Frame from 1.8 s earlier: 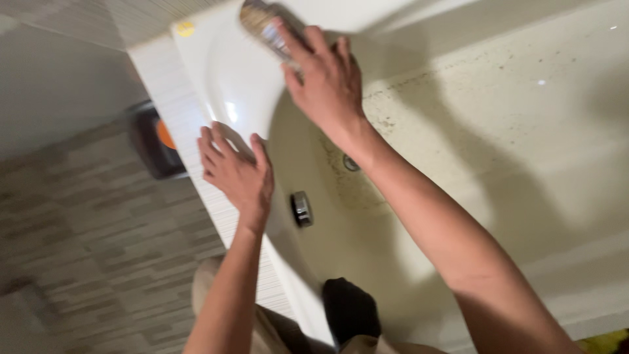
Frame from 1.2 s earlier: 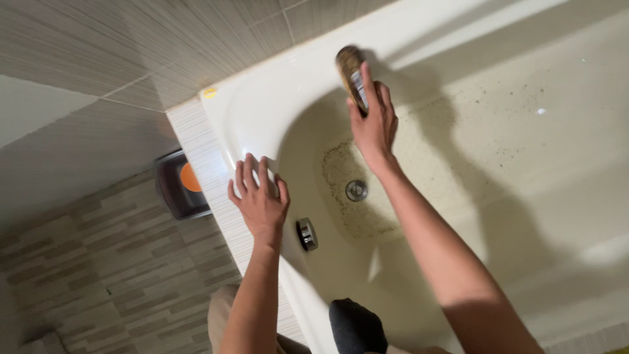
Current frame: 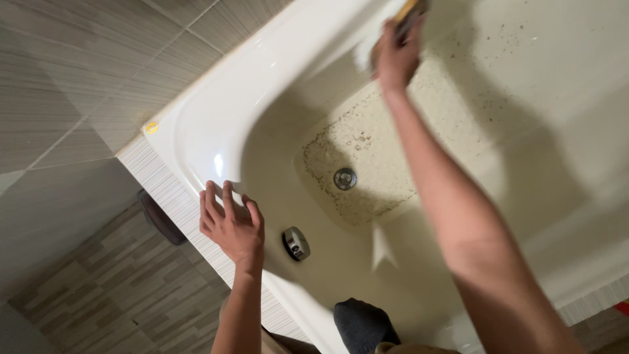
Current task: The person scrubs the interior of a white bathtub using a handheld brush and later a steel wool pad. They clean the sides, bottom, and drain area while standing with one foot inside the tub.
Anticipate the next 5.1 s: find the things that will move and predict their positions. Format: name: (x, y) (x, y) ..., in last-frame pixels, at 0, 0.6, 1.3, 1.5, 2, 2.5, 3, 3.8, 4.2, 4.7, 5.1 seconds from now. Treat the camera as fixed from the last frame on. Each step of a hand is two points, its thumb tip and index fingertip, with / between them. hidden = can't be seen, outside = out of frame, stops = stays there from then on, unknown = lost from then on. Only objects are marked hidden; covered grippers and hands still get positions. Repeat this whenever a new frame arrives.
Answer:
wooden scrub brush with white bristles: (395, 29) (314, 113) (308, 132) (331, 103) (303, 138) (327, 133) (298, 220) (326, 256) (306, 225) (335, 267) (296, 214)
left hand: (247, 200)/(228, 183) (247, 201)/(230, 184) (249, 205)/(234, 188) (249, 207)/(235, 187) (257, 209)/(242, 191) (260, 212)/(243, 193) unknown
right hand: (393, 15)/(430, 4) (312, 114)/(339, 101) (315, 124)/(311, 128) (348, 96)/(334, 104) (314, 132)/(301, 139) (333, 125)/(325, 134) (292, 211)/(295, 220) (329, 260)/(327, 238) (303, 230)/(304, 205) (330, 264)/(331, 250) (300, 228)/(300, 201)

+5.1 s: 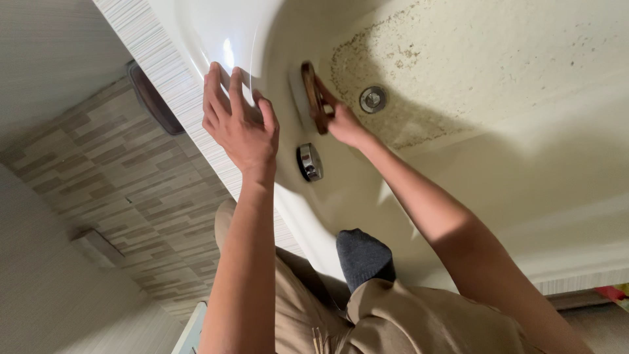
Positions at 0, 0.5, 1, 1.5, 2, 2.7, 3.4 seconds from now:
wooden scrub brush with white bristles: (311, 97) (313, 106) (315, 113) (298, 89) (287, 48) (297, 24) (285, 28)
right hand: (314, 114)/(318, 80) (315, 124)/(317, 88) (319, 136)/(317, 95) (300, 109)/(302, 71) (282, 84)/(300, 44) (282, 48)/(302, 0) (272, 46)/outside

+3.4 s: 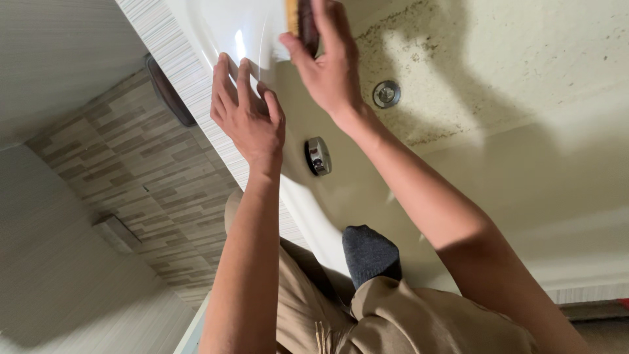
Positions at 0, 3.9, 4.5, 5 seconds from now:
wooden scrub brush with white bristles: (300, 24) hidden (340, 24) (376, 28)
left hand: (263, 89)/(246, 61) (272, 107)/(258, 74) (273, 110)/(259, 81) (276, 113)/(261, 83)

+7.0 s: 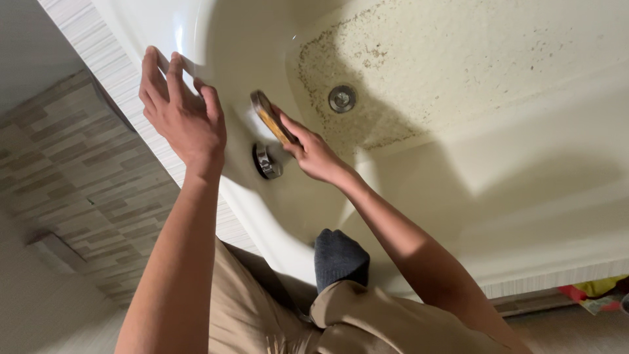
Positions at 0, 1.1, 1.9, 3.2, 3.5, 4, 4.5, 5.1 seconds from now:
wooden scrub brush with white bristles: (271, 121) (283, 158) (278, 133) (289, 160) (287, 150) (292, 145) (286, 171) (260, 90)
right hand: (287, 148)/(280, 111) (295, 175)/(294, 145) (285, 167)/(289, 128) (300, 169)/(296, 142) (296, 161)/(294, 133) (293, 158)/(297, 125) (291, 194)/(291, 153) (269, 116)/(264, 77)

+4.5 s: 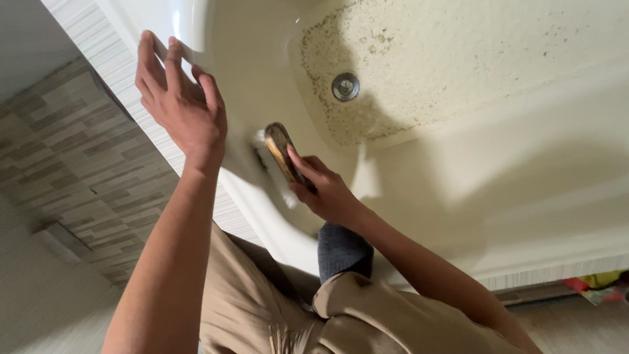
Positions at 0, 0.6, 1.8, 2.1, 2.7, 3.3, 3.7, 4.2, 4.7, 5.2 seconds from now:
wooden scrub brush with white bristles: (285, 160) (256, 76) (298, 139) (305, 134) (292, 147) (283, 139) (270, 144) (289, 158) (280, 126) (260, 124)
left hand: (198, 77)/(175, 39) (193, 74)/(175, 40) (199, 74)/(179, 39) (199, 76)/(177, 42) (183, 83)/(161, 52) (181, 86)/(158, 53) (179, 84)/(158, 52) (183, 80)/(159, 48) (180, 79)/(159, 46) (175, 83)/(152, 46)
right hand: (290, 183)/(289, 142) (266, 104)/(260, 63) (303, 151)/(299, 116) (303, 145)/(306, 119) (290, 158)/(290, 125) (293, 160)/(287, 124) (288, 166)/(280, 132) (296, 175)/(292, 139) (291, 152)/(285, 116) (272, 153)/(268, 115)

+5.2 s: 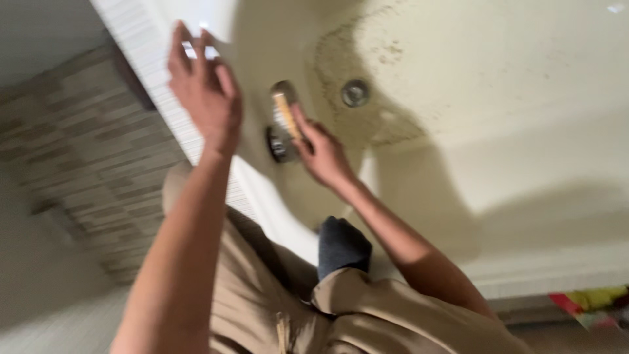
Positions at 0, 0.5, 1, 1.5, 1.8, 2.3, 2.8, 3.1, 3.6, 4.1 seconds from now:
wooden scrub brush with white bristles: (288, 115) (288, 105) outside outside outside outside outside outside outside outside
left hand: (217, 64)/(202, 27) (209, 63)/(187, 22) (197, 66)/(170, 26) (192, 63)/(161, 26) (191, 62)/(156, 24) (189, 64)/(155, 27) (188, 62)/(153, 25) (186, 55)/(151, 19) (179, 50)/(146, 15) (181, 46)/(147, 8)
right hand: (295, 145)/(297, 107) (288, 129)/(297, 82) outside outside outside outside outside outside outside outside

